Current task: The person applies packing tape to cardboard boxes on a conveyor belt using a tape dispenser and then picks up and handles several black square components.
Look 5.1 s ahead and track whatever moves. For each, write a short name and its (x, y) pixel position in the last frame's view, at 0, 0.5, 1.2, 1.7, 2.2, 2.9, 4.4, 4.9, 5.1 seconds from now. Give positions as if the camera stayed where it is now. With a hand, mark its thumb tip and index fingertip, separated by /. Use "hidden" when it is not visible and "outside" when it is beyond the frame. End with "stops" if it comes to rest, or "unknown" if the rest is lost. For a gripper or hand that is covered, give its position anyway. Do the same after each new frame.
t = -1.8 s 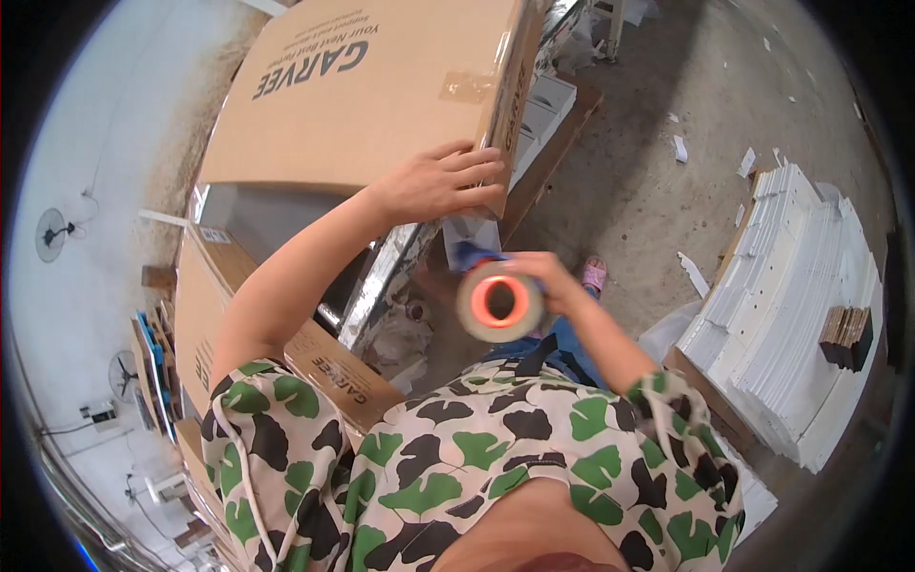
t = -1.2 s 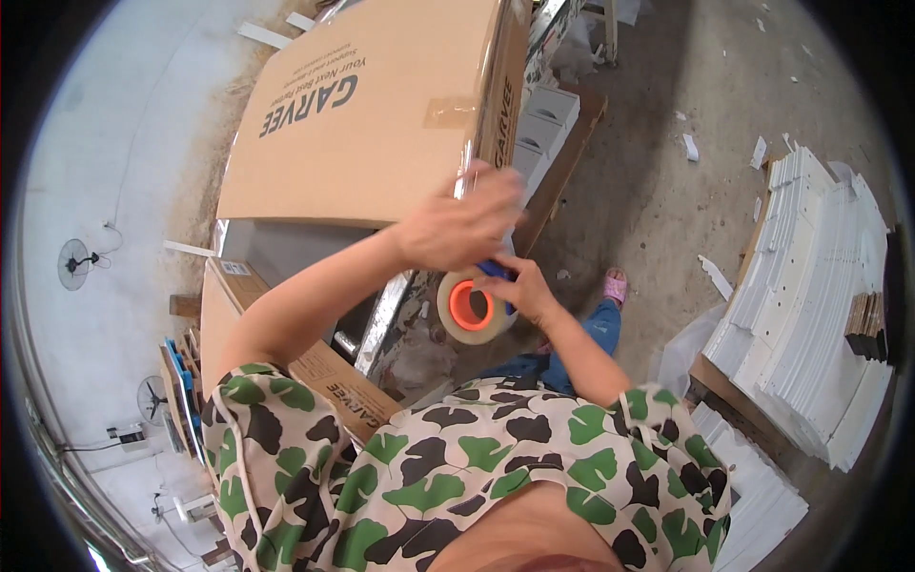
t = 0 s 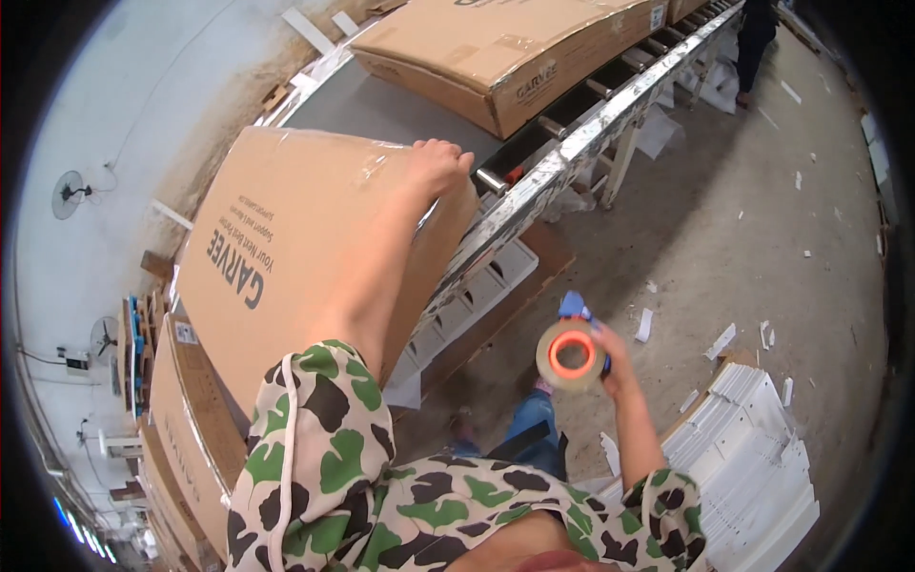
blue and orange tape dispenser: (572, 349) (520, 278) (481, 428) (620, 429) (708, 317) (671, 103) (560, 14) (564, 51) outside
large GARVEE cardboard box: (307, 257) (302, 321) (290, 318) (294, 285) (274, 284) stops
large GARVEE cardboard box: (500, 43) (500, 43) (500, 43) (500, 43) (540, 11) (524, 3) (518, 28) (524, 46) (497, 62)
left hand: (468, 157)/(454, 163) (457, 362)/(450, 343) (476, 345)/(468, 329) (452, 342)/(457, 326) (552, 95)/(539, 94) (555, 54)/(547, 50) (456, 145)/(441, 161) (414, 122)/(384, 172) (417, 146)/(387, 177)
right hand: (595, 333)/(583, 320) (530, 261)/(512, 261) (475, 421)/(465, 396) (618, 415)/(624, 386) (692, 324)/(696, 306) (680, 132)/(679, 125) (568, 64)/(557, 62) (585, 59)/(578, 63) outside

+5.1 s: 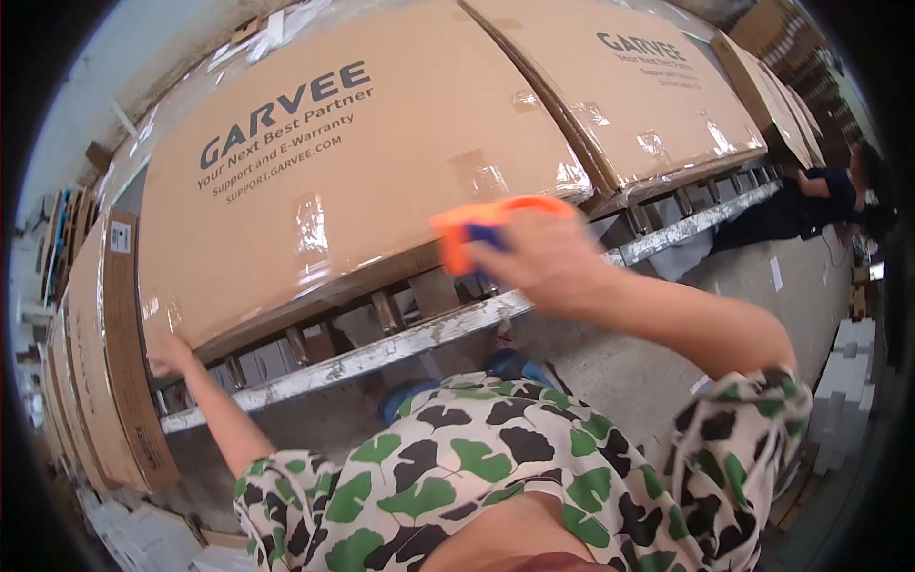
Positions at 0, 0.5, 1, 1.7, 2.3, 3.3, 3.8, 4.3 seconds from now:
blue and orange tape dispenser: (493, 233) (645, 209) (666, 268) (346, 355) (207, 236) stops
large GARVEE cardboard box: (336, 164) (362, 170) (343, 166) (281, 185) (284, 179) (270, 181) (249, 227) (284, 212)
left hand: (169, 320)/(148, 346) (377, 248)/(378, 230) (583, 193)/(587, 171) (256, 311)/(226, 278) (163, 346)/(158, 348) (152, 298)/(147, 303) (150, 265)/(146, 267) (432, 381)/(398, 330)
right hand: (495, 257)/(475, 237) (638, 238)/(627, 202) (618, 279)/(632, 234) (502, 242)/(482, 213) (409, 148)/(417, 143) (575, 218)/(590, 217) (415, 415)/(420, 413) (499, 87)/(497, 79)

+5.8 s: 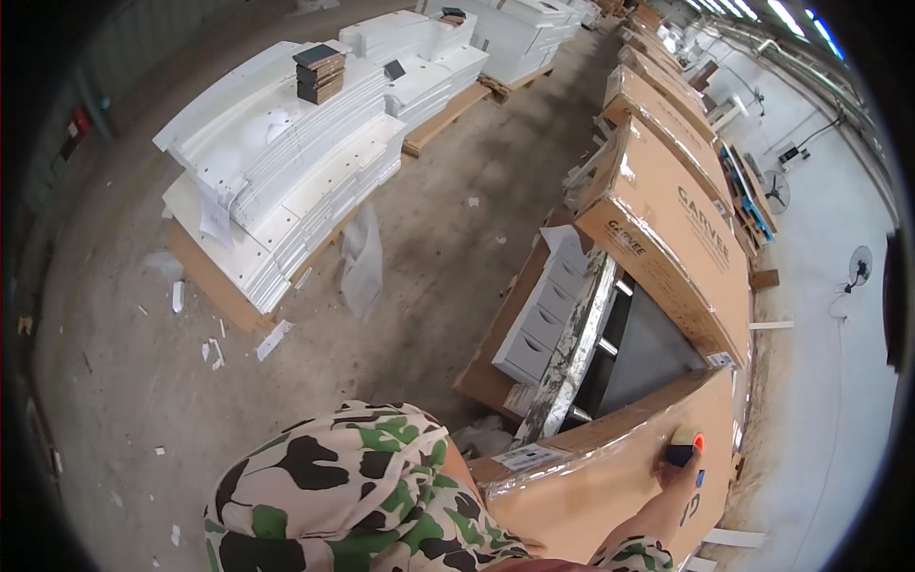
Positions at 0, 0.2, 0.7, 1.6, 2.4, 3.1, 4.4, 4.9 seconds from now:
blue and orange tape dispenser: (686, 450) (678, 455) outside outside outside outside outside outside
large GARVEE cardboard box: (622, 479) (614, 476) (588, 528) (581, 544) (580, 558) (584, 545) (607, 556) outside
left hand: (520, 566)/(545, 560) (511, 571)/(533, 568) (486, 569)/(529, 570) outside outside (491, 535)/(543, 532) outside outside
right hand: (699, 447)/(671, 455) (695, 470)/(674, 471) outside outside outside outside outside outside

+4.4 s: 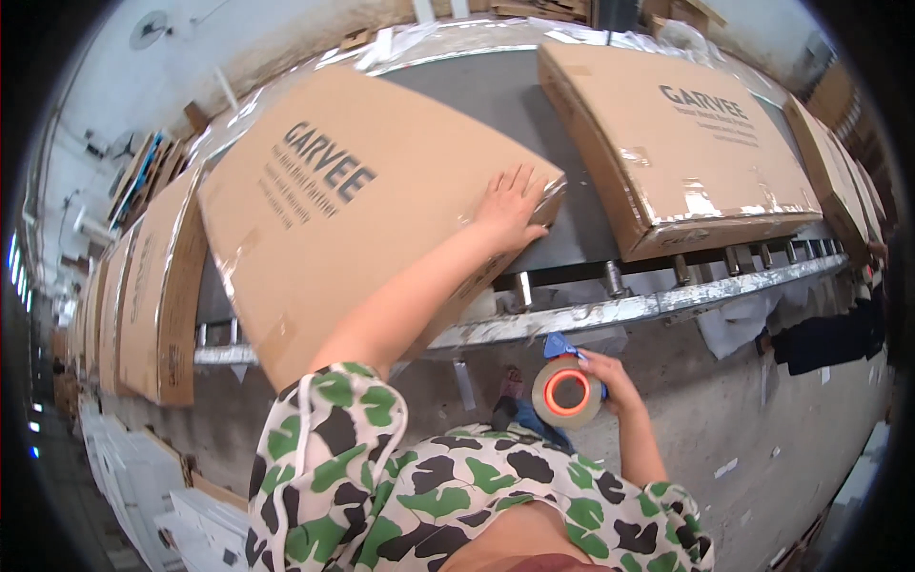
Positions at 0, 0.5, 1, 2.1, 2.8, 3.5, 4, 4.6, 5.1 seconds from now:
blue and orange tape dispenser: (568, 386) (591, 342) (545, 316) (586, 298) (537, 376) (323, 462) (316, 450) (250, 473) (239, 435)
large GARVEE cardboard box: (350, 214) (375, 216) (460, 218) (405, 245) (323, 290) (280, 312) (305, 290) (284, 297) (233, 338)
left hand: (536, 231)/(532, 183) (550, 237)/(543, 224) (517, 345)/(524, 323) (498, 345)/(498, 318) (463, 347)/(459, 330) (375, 430)/(381, 418) (409, 381)/(448, 369) (350, 417)/(381, 402) (272, 456)/(287, 441)
right hand: (579, 365)/(572, 353) (616, 321)/(603, 313) (553, 284)/(539, 285) (596, 269)/(580, 279) (574, 368)/(563, 362) (346, 462)/(351, 448) (329, 454)/(340, 431) (253, 477)/(277, 460) (241, 433)/(246, 417)

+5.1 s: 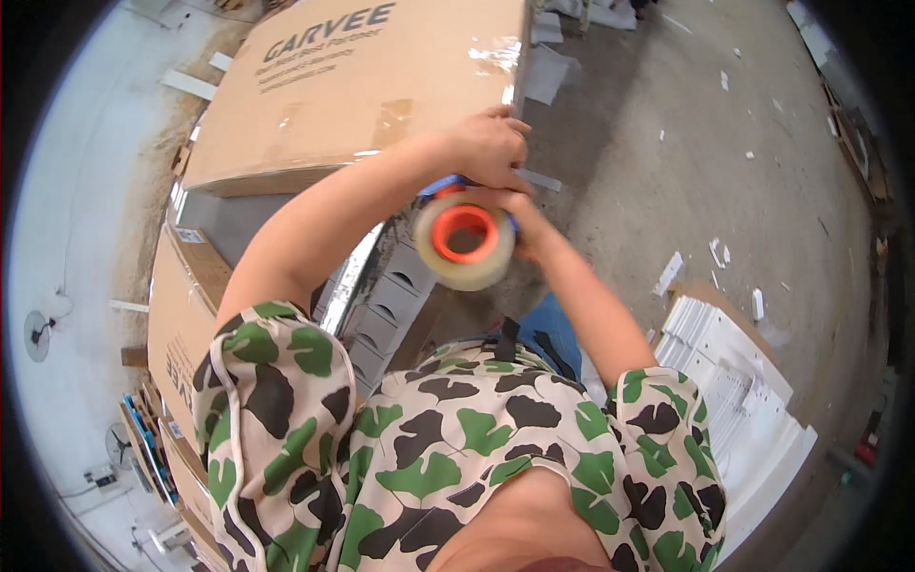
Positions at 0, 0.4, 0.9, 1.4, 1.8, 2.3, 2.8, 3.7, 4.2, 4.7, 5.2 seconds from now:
blue and orange tape dispenser: (465, 233) (575, 220) (484, 259) (579, 257) (448, 89) (410, 75) stops
large GARVEE cardboard box: (365, 86) (384, 83) (388, 80) (359, 64) (322, 87) (352, 73) (367, 80) (326, 84) (348, 68) (370, 43) (400, 14)
left hand: (521, 198)/(510, 172) (468, 189)/(514, 129) (517, 197)/(533, 182) (482, 194)/(507, 150) (478, 219)/(447, 183) (340, 183)/(328, 190) (352, 160)/(321, 186) (219, 175)/(209, 190) (196, 187)/(204, 196) (217, 293)/(232, 310) (329, 367)/(350, 388)
right hand: (467, 197)/(448, 200) (590, 207)/(572, 199) (496, 236)/(490, 220) (604, 231)/(578, 227) (473, 67)/(466, 55) (520, 46)/(529, 53) outside (527, 129)/(541, 105) (553, 140)/(563, 119) (607, 3)/(596, 11) outside

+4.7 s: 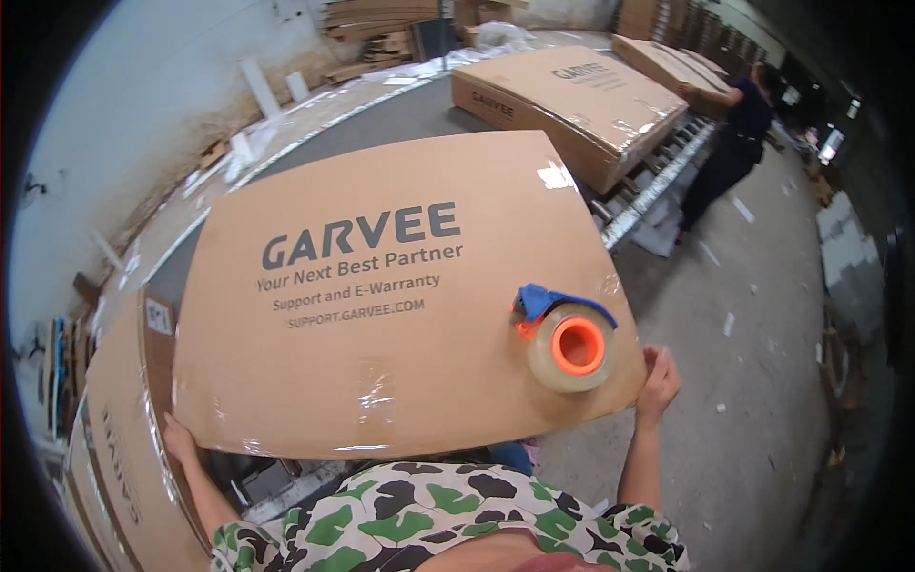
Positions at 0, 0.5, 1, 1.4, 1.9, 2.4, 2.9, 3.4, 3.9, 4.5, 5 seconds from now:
blue and orange tape dispenser: (569, 340) (569, 340) (509, 283) (424, 179) (424, 179) (424, 179) (424, 179) (424, 179) (424, 179) (403, 180) (469, 175)
large GARVEE cardboard box: (393, 293) (438, 297) (391, 311) (412, 305) (449, 278) (369, 318) (375, 325) (433, 331) (439, 343) (392, 351) (389, 337)
left hand: (169, 410)/(179, 423) (258, 563)/(270, 571) (269, 556)/(285, 555) (267, 562)/(279, 562) outside (421, 490)/(432, 502) (216, 456)/(223, 457) (344, 528)/(332, 530) (544, 426)/(513, 375) (552, 415)/(538, 375) (541, 396)/(543, 372)
right hand: (663, 351)/(646, 350) (640, 225)/(636, 230) (522, 272)/(516, 236) (582, 319)/(573, 304) (534, 192)/(530, 193) (479, 144)/(466, 152) (525, 296)/(528, 261) (542, 222)/(534, 198) (588, 372)/(562, 369) (423, 168)/(398, 159) (464, 157)/(447, 152)

